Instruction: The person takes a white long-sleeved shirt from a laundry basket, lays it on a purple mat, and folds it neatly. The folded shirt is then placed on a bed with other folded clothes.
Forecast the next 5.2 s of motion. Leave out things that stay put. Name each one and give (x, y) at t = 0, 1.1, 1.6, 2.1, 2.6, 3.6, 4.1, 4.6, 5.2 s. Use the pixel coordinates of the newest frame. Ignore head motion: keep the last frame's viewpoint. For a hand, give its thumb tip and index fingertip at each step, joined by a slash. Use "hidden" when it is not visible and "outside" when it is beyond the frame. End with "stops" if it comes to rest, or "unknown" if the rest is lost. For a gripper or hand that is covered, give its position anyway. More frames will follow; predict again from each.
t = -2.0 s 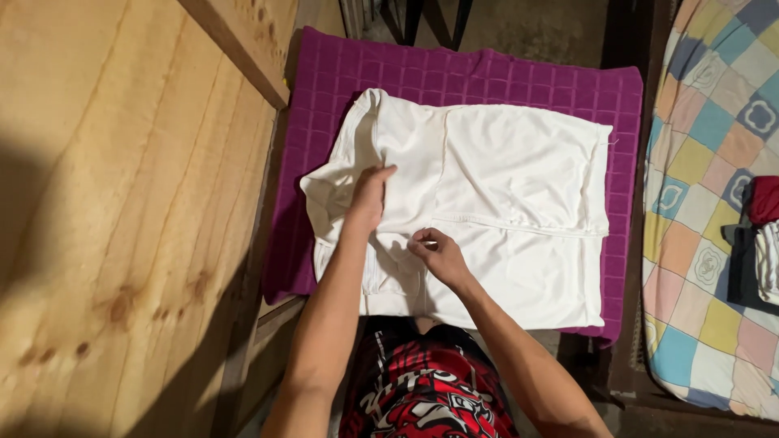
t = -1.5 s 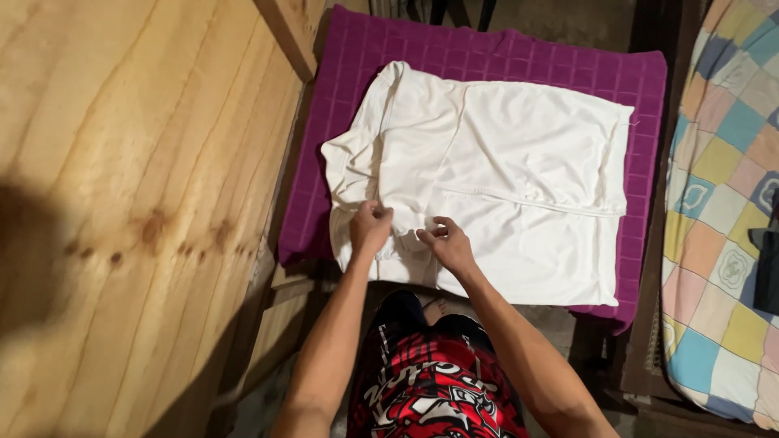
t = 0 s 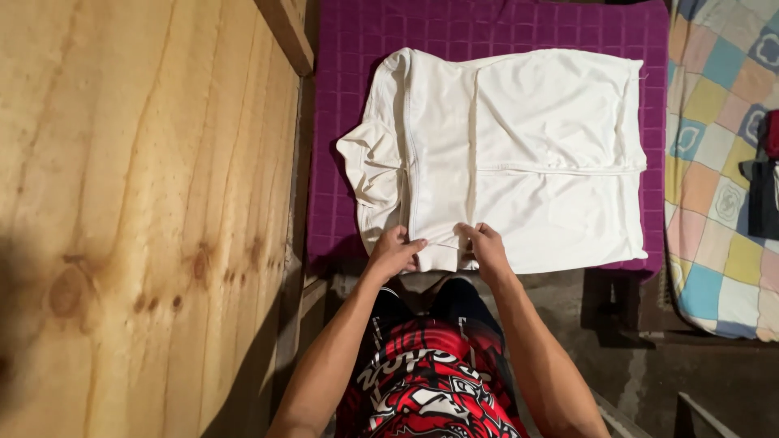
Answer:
white long-sleeved shirt: (499, 164) (455, 70) (455, 80) (454, 75) (475, 85) (524, 174) (569, 173) (595, 155) (549, 123)
left hand: (426, 240)/(417, 239) (381, 20)/(374, 34) (370, 45)/(367, 50) (372, 56)/(351, 43) (395, 130)/(381, 132) (435, 217)/(420, 200) (449, 234)/(454, 223) (457, 206)/(458, 195) (432, 119)/(429, 123)
right hand: (463, 225)/(466, 235) (450, 54)/(446, 67) (444, 46)/(443, 56) (445, 59)/(447, 58) (452, 129)/(461, 128) (485, 215)/(478, 212) (508, 229)/(504, 208) (519, 198)/(514, 188) (493, 111)/(489, 115)

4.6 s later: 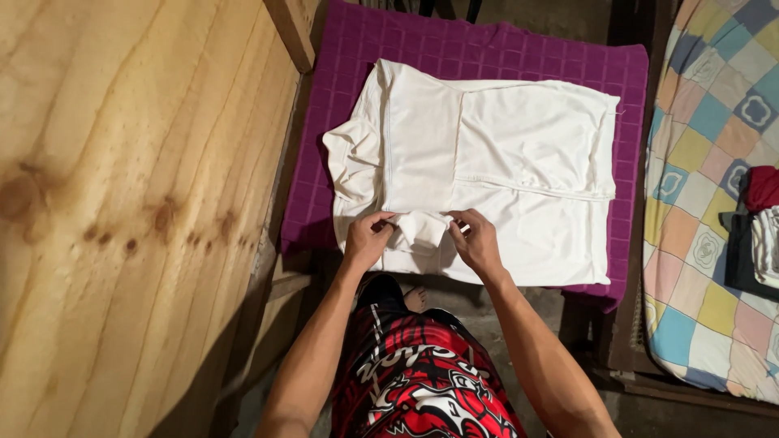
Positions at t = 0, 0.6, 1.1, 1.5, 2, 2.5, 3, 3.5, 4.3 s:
white long-sleeved shirt: (477, 176) (430, 143) (433, 147) (429, 135) (436, 113) (441, 111) (448, 123) (498, 165) (498, 165)
left hand: (391, 226)/(394, 215) (366, 140)/(366, 145) (368, 133)/(355, 123) (367, 164)/(356, 156) (395, 146)/(392, 111) (385, 155)/(393, 115) (386, 149)/(376, 121) (397, 249)/(388, 224) (401, 268)/(411, 245)
right hand: (450, 222)/(446, 212) (425, 138)/(423, 141) (430, 131)/(439, 121) (417, 162)/(424, 168) (411, 125)/(410, 94) (400, 115)/(406, 93) (456, 176)/(458, 150) (522, 277)/(529, 259) (549, 290)/(559, 265)

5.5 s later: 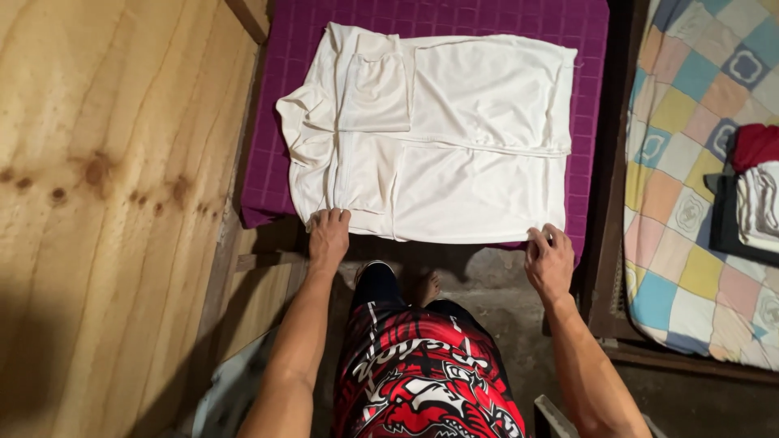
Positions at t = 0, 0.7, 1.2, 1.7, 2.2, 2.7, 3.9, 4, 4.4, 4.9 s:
white long-sleeved shirt: (431, 140) (413, 118) (417, 109) (423, 105) (417, 105) (407, 105) (394, 116) (394, 116) (386, 123) (383, 100)
left hand: (341, 225)/(343, 217) (322, 188)/(326, 189) (335, 147)/(333, 147) (332, 148)/(334, 146) (331, 135)/(331, 124) (350, 159)/(346, 140) (328, 120)/(317, 105) (321, 92)/(309, 72) (320, 68)/(330, 40) (308, 51)/(316, 48)
right hand: (532, 241)/(532, 230) (550, 204)/(548, 197) (545, 159)/(559, 151) (548, 179)/(556, 173) (554, 150)/(566, 144) (511, 158)/(514, 139) (519, 111)/(528, 102) (513, 95)/(526, 83) (503, 76)/(501, 56) (514, 57)/(515, 58)

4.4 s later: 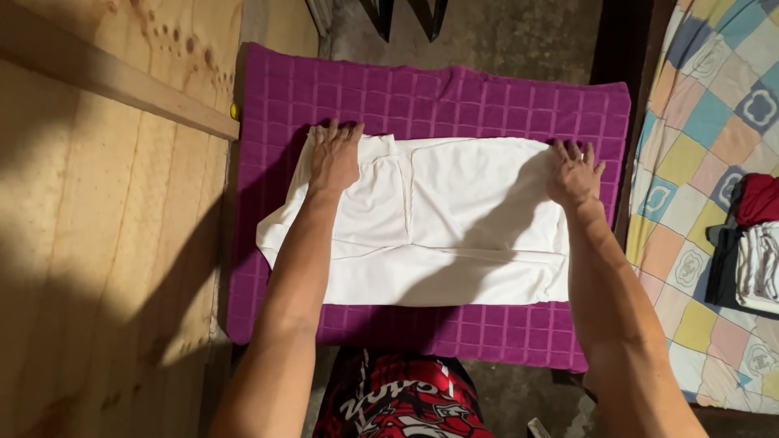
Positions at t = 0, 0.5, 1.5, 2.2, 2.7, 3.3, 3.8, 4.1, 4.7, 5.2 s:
white long-sleeved shirt: (426, 221) (429, 212) (457, 226) (427, 228) (417, 231) (415, 216) (428, 222) (431, 221) (399, 235) (395, 234)
left hand: (347, 155)/(358, 122) (336, 148)/(345, 143) (370, 245)/(364, 227) (365, 225)/(344, 187) (358, 229)/(333, 192) (481, 245)/(466, 209) (490, 258)/(481, 225) (492, 259)/(481, 225) (433, 224)/(444, 222) (446, 255)/(423, 218)
right hand: (559, 165)/(557, 137) (583, 161)/(584, 163) (601, 237)/(606, 226) (549, 203)/(558, 179) (541, 200)/(572, 179) (564, 213)/(570, 224) (565, 219)/(556, 220) (568, 217)/(565, 210) (451, 242)/(473, 210) (469, 252)/(478, 225)

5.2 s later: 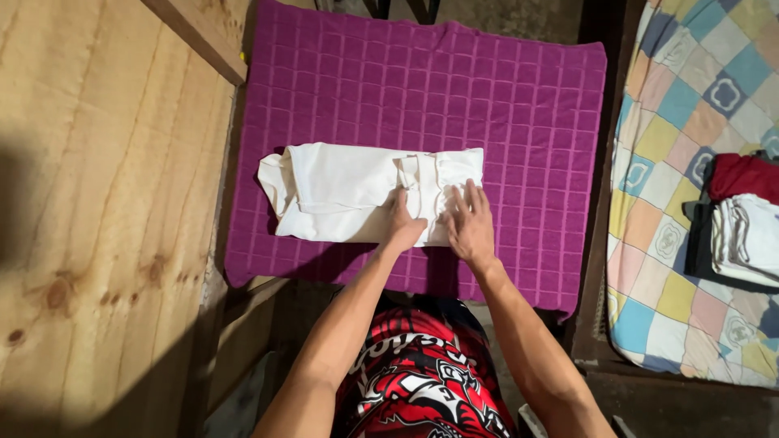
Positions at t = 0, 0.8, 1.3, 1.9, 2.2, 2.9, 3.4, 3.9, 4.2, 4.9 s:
white long-sleeved shirt: (377, 195) (382, 187) (380, 189) (384, 195) (394, 199) (467, 207) (455, 210) (452, 216) (451, 228) (450, 236)
left hand: (426, 220)/(405, 186) (429, 227)/(431, 197) (324, 178)/(256, 182) (314, 191)/(298, 176) (347, 195)/(321, 163) (479, 222)/(470, 194) (434, 240)/(423, 220) (402, 253)/(383, 255) (405, 261)/(395, 254) (416, 223)/(393, 206)
right hand: (447, 212)/(456, 186) (440, 197)/(448, 173) (415, 206)/(423, 173) (401, 208)/(412, 181) (405, 219)/(416, 183) (532, 213)/(510, 213) (486, 216)/(483, 196) (504, 224)/(517, 216) (488, 269)/(486, 274) (487, 250)/(490, 245)

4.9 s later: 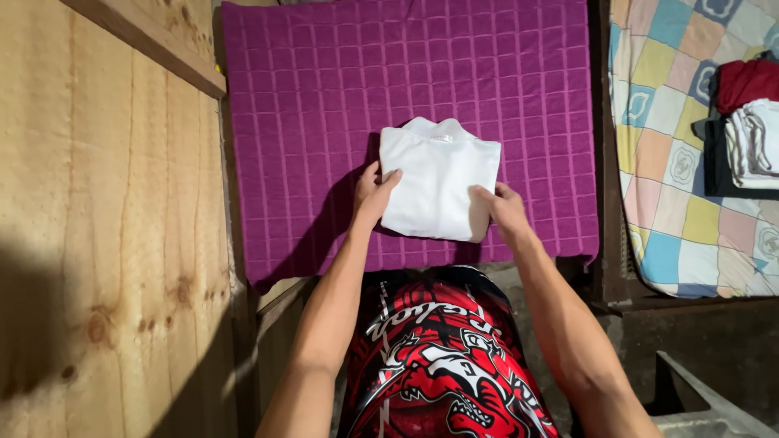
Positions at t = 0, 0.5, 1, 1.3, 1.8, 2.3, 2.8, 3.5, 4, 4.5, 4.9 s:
white long-sleeved shirt: (438, 181) (435, 186) (435, 189) (432, 189) (429, 189) (427, 189) (425, 184) (416, 215) (426, 253) (520, 322) (592, 346)
left hand: (400, 173)/(377, 161) (396, 170)/(392, 161) (400, 171)/(392, 179) (388, 175)/(364, 172) (433, 208)/(422, 173) (430, 210)/(419, 174) (413, 202)/(363, 177) (387, 220)/(384, 197) (394, 250)/(396, 223) (492, 312)/(496, 286) (582, 313)/(580, 300)
right hand: (477, 188)/(482, 184) (477, 190)/(478, 178) (464, 180)/(462, 174) (472, 179)/(486, 171) (439, 192)/(447, 165) (436, 192)/(446, 165) (449, 196)/(483, 172) (439, 234)/(443, 221) (447, 279)/(460, 264) (540, 358)/(550, 342) (608, 390)/(616, 374)

